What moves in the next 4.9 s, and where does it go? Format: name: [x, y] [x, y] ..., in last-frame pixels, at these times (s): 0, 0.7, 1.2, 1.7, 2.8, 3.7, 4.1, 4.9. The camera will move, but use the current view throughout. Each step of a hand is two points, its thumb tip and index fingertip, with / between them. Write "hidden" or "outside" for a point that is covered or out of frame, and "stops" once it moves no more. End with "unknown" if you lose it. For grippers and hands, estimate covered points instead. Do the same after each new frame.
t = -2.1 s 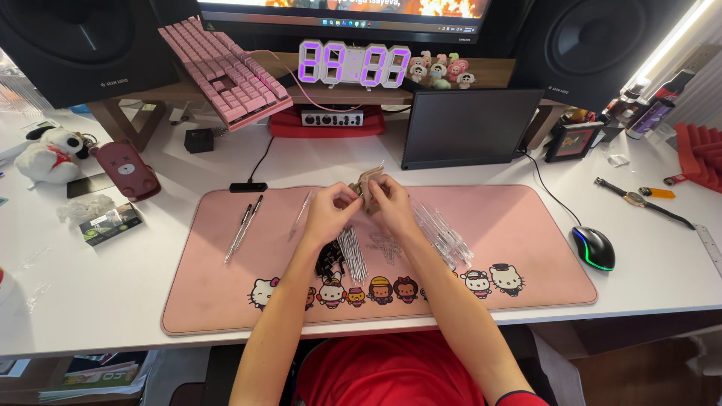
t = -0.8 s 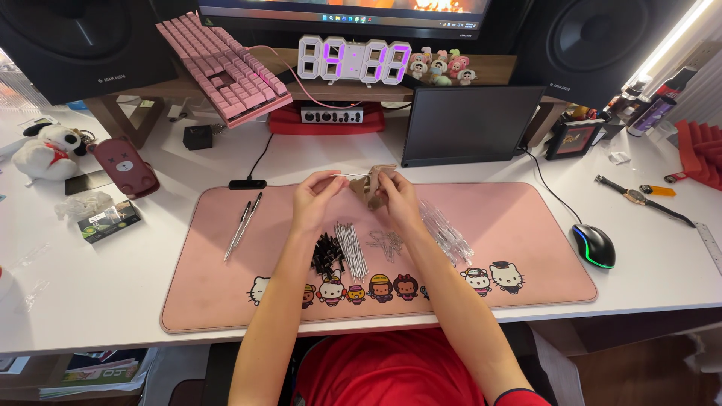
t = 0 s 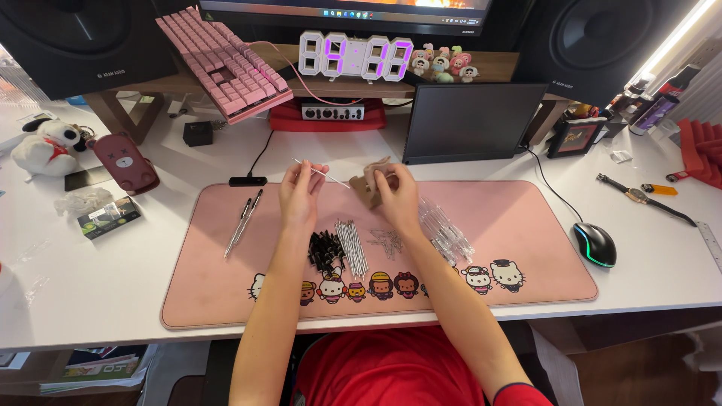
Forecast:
white pen refill: [323, 174] [343, 180] [354, 173] [388, 164] [386, 178] [386, 178] [370, 184] [347, 199]
left hand: [306, 161]/[309, 165] [333, 168]/[330, 169] [339, 170]/[337, 168] [307, 184]/[297, 187] [353, 207]/[357, 208] [353, 208]/[357, 210] [353, 201]/[357, 202] [351, 196]/[354, 196]
right hand: [377, 171]/[381, 173] [356, 189]/[355, 172] [372, 174]/[368, 169] [402, 159]/[397, 156] [401, 163]/[407, 152] [402, 163]/[408, 152] [382, 171]/[387, 158] [365, 179]/[360, 174]

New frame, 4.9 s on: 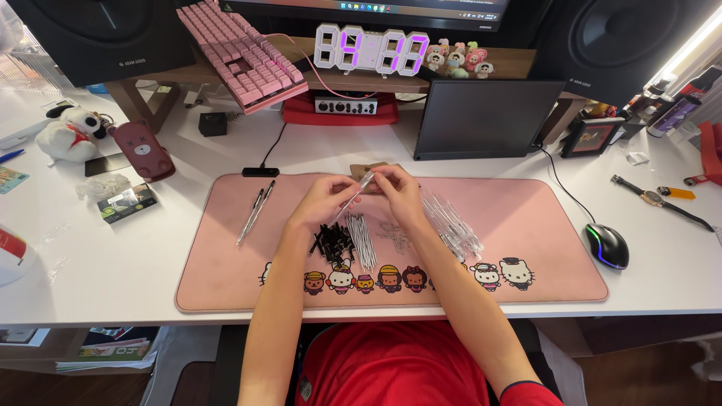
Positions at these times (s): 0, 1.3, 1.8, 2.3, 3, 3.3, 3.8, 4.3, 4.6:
clear pen barrel: [354, 196] [347, 194] [328, 181] [316, 189] [306, 199] stops
small black pen part: hidden hidden hidden hidden hidden hidden hidden [348, 203] [359, 172]
left hand: [361, 190]/[364, 190] [353, 182]/[354, 179] [327, 188]/[321, 187] [316, 195]/[307, 195] [315, 195]/[307, 195] [315, 196]/[307, 193] [316, 192]/[307, 194] [323, 167]/[322, 171] [353, 172]/[361, 175]
right hand: [375, 173]/[370, 168] [365, 186]/[362, 161] [371, 183]/[369, 160] [369, 181]/[366, 172] [366, 222]/[367, 221] [351, 232]/[354, 229] [345, 236]/[352, 233] [357, 216]/[366, 215] [365, 190]/[369, 189]

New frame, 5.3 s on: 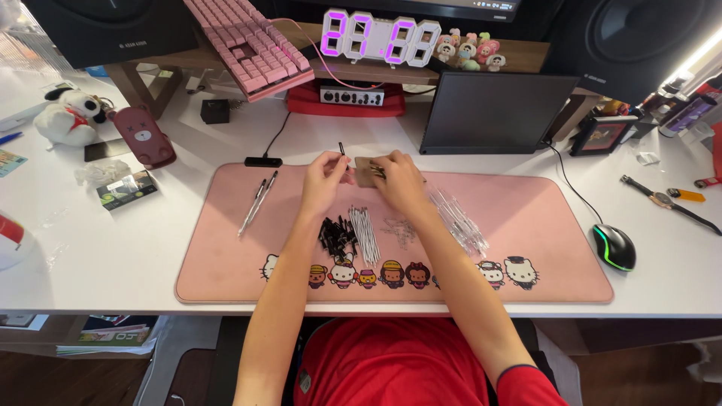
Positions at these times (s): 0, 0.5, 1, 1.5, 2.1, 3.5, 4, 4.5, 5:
brown cloth: [371, 171] [370, 173] [389, 163] [392, 161] [385, 170] [388, 172] [393, 170] stops
small black pen part: [342, 150] [347, 153] [357, 153] hidden hidden [364, 161] [360, 156] [365, 165] [370, 173]
left hand: [346, 158]/[350, 160] [347, 162]/[349, 160] [355, 164]/[354, 159] [381, 171]/[382, 168] [368, 171]/[363, 165] [363, 163]/[360, 155] [357, 158]/[362, 154] [373, 169]/[368, 164] [371, 175]/[370, 177]
right hand: [375, 178]/[374, 164] [371, 176]/[372, 172] [390, 154]/[390, 153] [389, 157]/[385, 159] [378, 164]/[378, 172] [374, 164]/[376, 169] [385, 160]/[385, 163] [380, 161]/[377, 170] [393, 155]/[387, 166]

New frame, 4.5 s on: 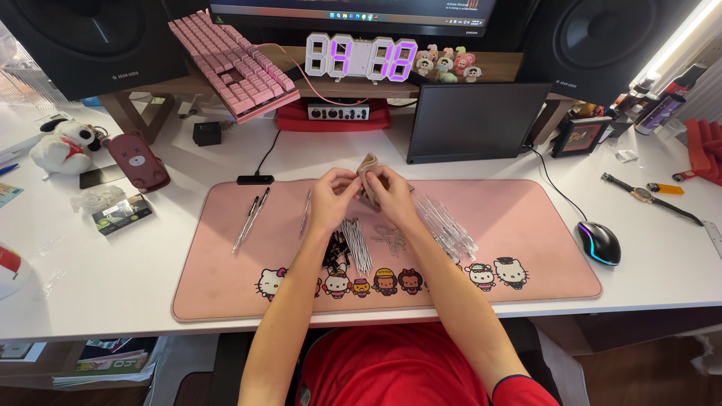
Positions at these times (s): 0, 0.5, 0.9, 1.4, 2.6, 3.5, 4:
left hand: [361, 180]/[357, 175] [360, 186]/[359, 187] [361, 183]/[359, 190] [363, 182]/[359, 187] [365, 186]/[361, 186] [356, 174]/[357, 170] [344, 169]/[348, 170]
right hand: [367, 172]/[366, 180] [381, 165]/[376, 177] [378, 166]/[375, 177] [378, 166]/[373, 177] [376, 168]/[373, 176] [364, 175]/[369, 181] [359, 178]/[368, 182]

